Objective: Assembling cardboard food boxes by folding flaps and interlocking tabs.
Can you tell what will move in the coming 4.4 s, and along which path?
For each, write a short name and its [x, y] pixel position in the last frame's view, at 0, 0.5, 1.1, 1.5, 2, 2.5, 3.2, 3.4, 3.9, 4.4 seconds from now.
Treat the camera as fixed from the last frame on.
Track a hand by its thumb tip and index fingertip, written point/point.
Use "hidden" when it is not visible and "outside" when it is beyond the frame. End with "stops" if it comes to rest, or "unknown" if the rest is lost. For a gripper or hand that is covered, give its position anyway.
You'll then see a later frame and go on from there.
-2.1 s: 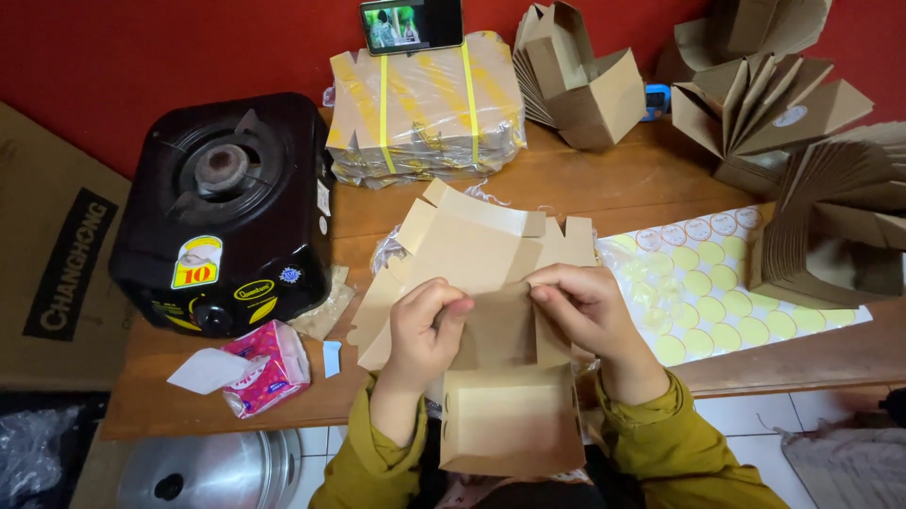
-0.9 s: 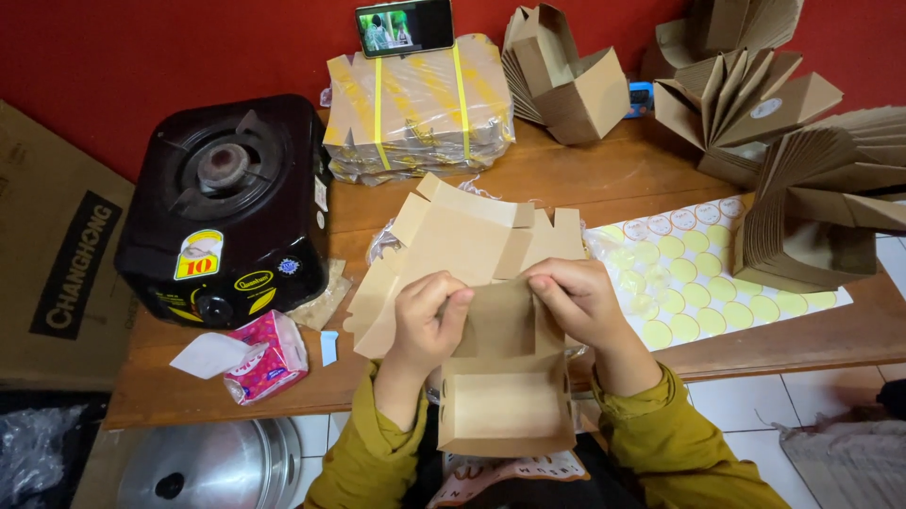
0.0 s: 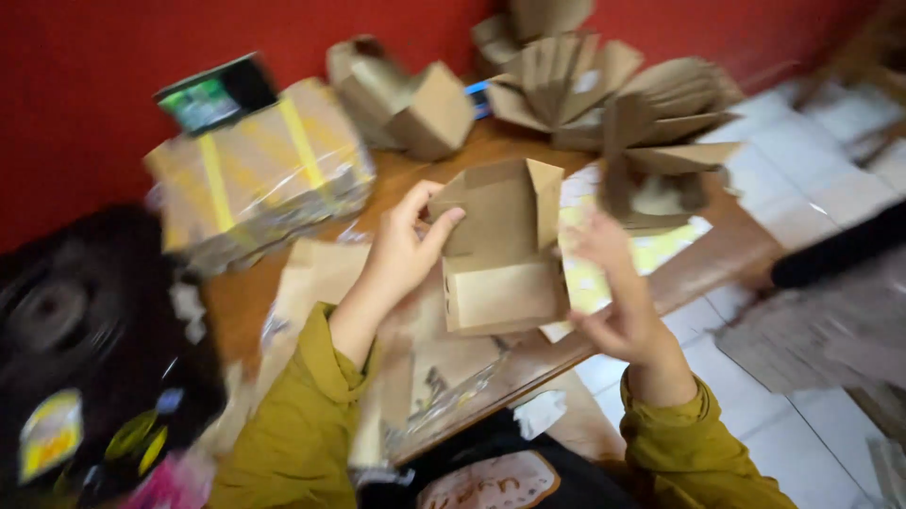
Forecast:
brown cardboard food box: [503, 252] [566, 211] [566, 206] [567, 215] stops
brown die-cut cardboard box blank: [333, 304] [333, 304] [333, 304] [333, 304] [359, 317] [363, 329] [321, 334] [327, 338] [321, 319] [273, 289]
left hand: [458, 214]/[452, 198] [552, 283]/[557, 245] [530, 280]/[539, 257] [399, 330]/[405, 288] [378, 448]/[374, 396] [375, 465]/[364, 423] [396, 417]/[385, 388] [336, 403]/[345, 380] [348, 385]/[337, 366] [327, 332]/[333, 318]
right hand: [567, 312]/[572, 245] [576, 283]/[559, 278] [557, 272]/[558, 258] [437, 338]/[425, 322] [393, 448]/[390, 415] [367, 411]/[373, 409] [352, 427]/[320, 387] [364, 425]/[331, 409] [365, 449]/[343, 420] [333, 334]/[343, 325]

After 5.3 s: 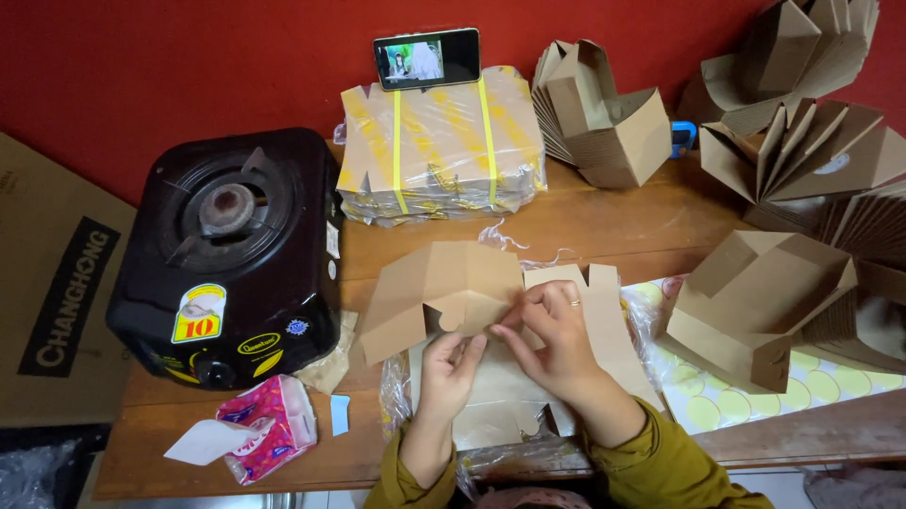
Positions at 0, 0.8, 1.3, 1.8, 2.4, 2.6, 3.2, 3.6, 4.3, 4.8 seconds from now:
brown die-cut cardboard box blank: [442, 287] [441, 280] [436, 293] [437, 297] [432, 290] [440, 290] [434, 290] [429, 293] [414, 293] [421, 290]
left hand: [480, 338]/[485, 333] [467, 331]/[474, 329] [474, 333]/[477, 326] [477, 336]/[477, 331] [475, 334]/[476, 334] [488, 336]/[486, 337] [480, 335]/[475, 305] [470, 346]/[479, 345] [469, 345]/[482, 357] [478, 343]/[482, 337]
right hand: [494, 326]/[506, 327] [492, 350]/[491, 330] [497, 328]/[507, 323] [500, 318]/[511, 318] [503, 322]/[506, 320] [502, 324]/[508, 325] [504, 320]/[497, 314] [507, 331]/[526, 341] [503, 331]/[525, 346] [502, 334]/[524, 355]

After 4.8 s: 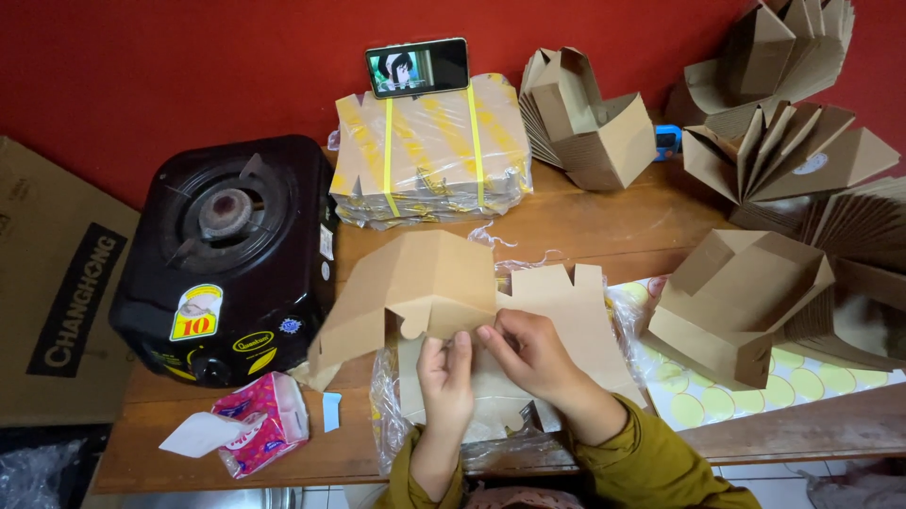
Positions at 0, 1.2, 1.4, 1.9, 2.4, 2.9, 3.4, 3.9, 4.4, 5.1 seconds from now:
brown die-cut cardboard box blank: [411, 288] [494, 286] [492, 299] [488, 321] [476, 338] [471, 340] [471, 340] [470, 339] [470, 335] [437, 350]
left hand: [463, 338]/[467, 333] [467, 365]/[472, 371] [473, 375]/[461, 391] [485, 381]/[489, 377] [482, 387]/[489, 386] [478, 393]/[465, 406] [479, 395]/[477, 393] [478, 398]/[489, 365] [477, 391]/[482, 383] [482, 389]/[484, 387]
right hand: [484, 329]/[506, 349] [498, 357]/[489, 324] [491, 383]/[486, 344] [516, 405]/[494, 378] [530, 422]/[493, 401] [505, 436]/[491, 404] [521, 436]/[497, 412] [521, 440]/[501, 415] [515, 420]/[497, 405] [491, 373]/[490, 356]

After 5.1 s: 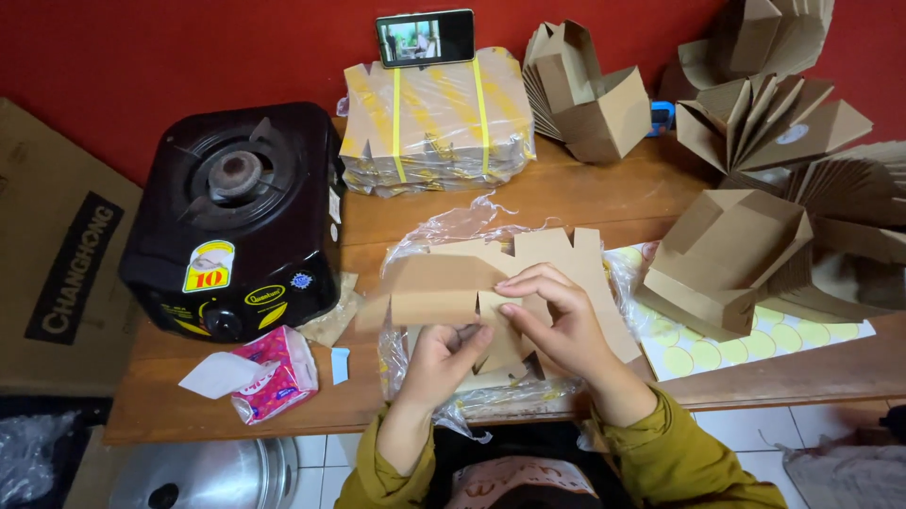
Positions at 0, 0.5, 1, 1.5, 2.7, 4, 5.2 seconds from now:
brown die-cut cardboard box blank: [446, 294] [432, 294] [449, 276] [482, 254] [479, 314] [473, 337] [473, 335]
left hand: [486, 335]/[488, 333] [494, 316]/[488, 305] [477, 331]/[451, 289] [433, 307]/[441, 284] [492, 327]/[462, 348] [468, 342]/[471, 328] [468, 335]/[474, 315]
right hand: [498, 309]/[498, 293] [494, 307]/[487, 289] [536, 294]/[515, 270] [562, 254]/[538, 227] [525, 288]/[508, 261] [516, 342]/[489, 324] [514, 314]/[506, 313]

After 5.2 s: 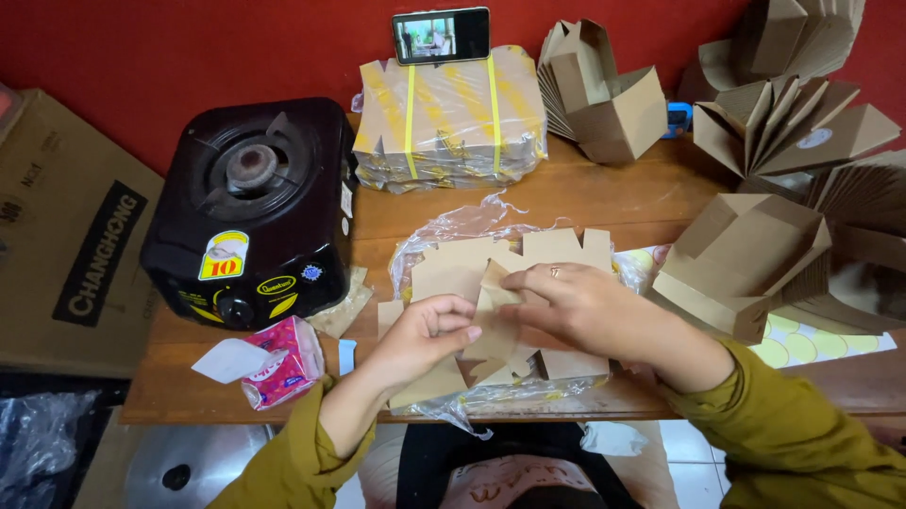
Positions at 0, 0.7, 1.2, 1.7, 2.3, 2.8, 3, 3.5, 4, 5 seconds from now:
brown die-cut cardboard box blank: [478, 332] [480, 320] [462, 327] [469, 224] [488, 214] [487, 218] [486, 218] [486, 221] [495, 224] [488, 230]
left hand: [475, 333]/[481, 312] [476, 336]/[473, 315] [482, 332]/[460, 342] [471, 236]/[468, 245] [498, 267]/[499, 261] [496, 272]/[494, 252] [499, 272]/[498, 254] [492, 277]/[489, 261] [504, 282]/[497, 270] [513, 283]/[516, 264]
right hand: [520, 313]/[512, 312] [503, 316]/[486, 288] [479, 313]/[480, 304] [503, 273]/[486, 246] [510, 254]/[524, 257] [510, 253]/[523, 260] [510, 254]/[524, 260] [522, 258]/[528, 254] [511, 262]/[520, 263] [512, 266]/[533, 246]

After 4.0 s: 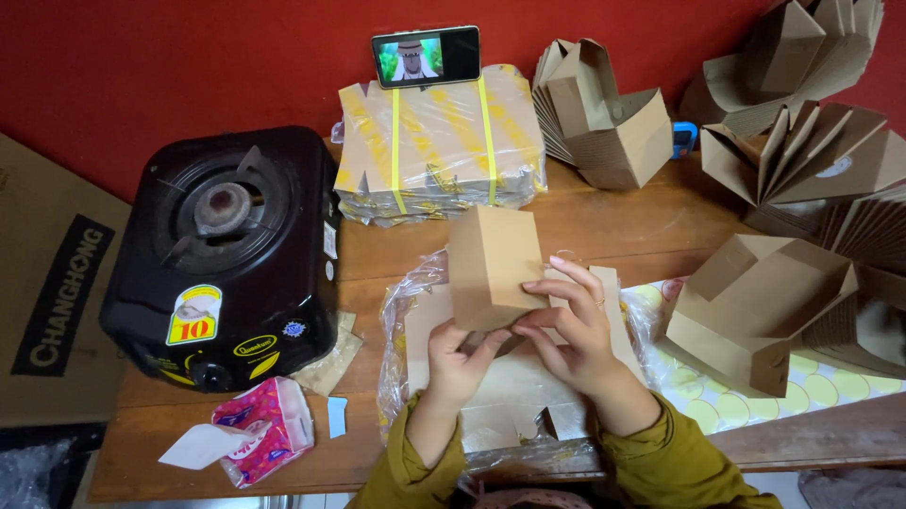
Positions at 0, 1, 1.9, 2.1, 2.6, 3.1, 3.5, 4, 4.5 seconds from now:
brown die-cut cardboard box blank: [494, 274] [488, 285] [513, 325] [521, 309] [516, 288] [527, 278] [521, 276] [514, 275] [501, 275]
left hand: [505, 333]/[497, 320] [517, 340]/[519, 319] [465, 385]/[479, 386] [464, 350]/[485, 319] [505, 335]/[508, 317] [522, 297]/[516, 296] [533, 309]/[532, 318] [533, 314]/[534, 327] [509, 318]/[509, 325]
right hand: [515, 323]/[525, 324] [517, 329]/[540, 311] [590, 260]/[584, 265] [583, 292]/[577, 270] [540, 339]/[530, 335] [575, 303]/[574, 295] [552, 310]/[559, 311] [542, 316]/[549, 316] [536, 331]/[533, 324]

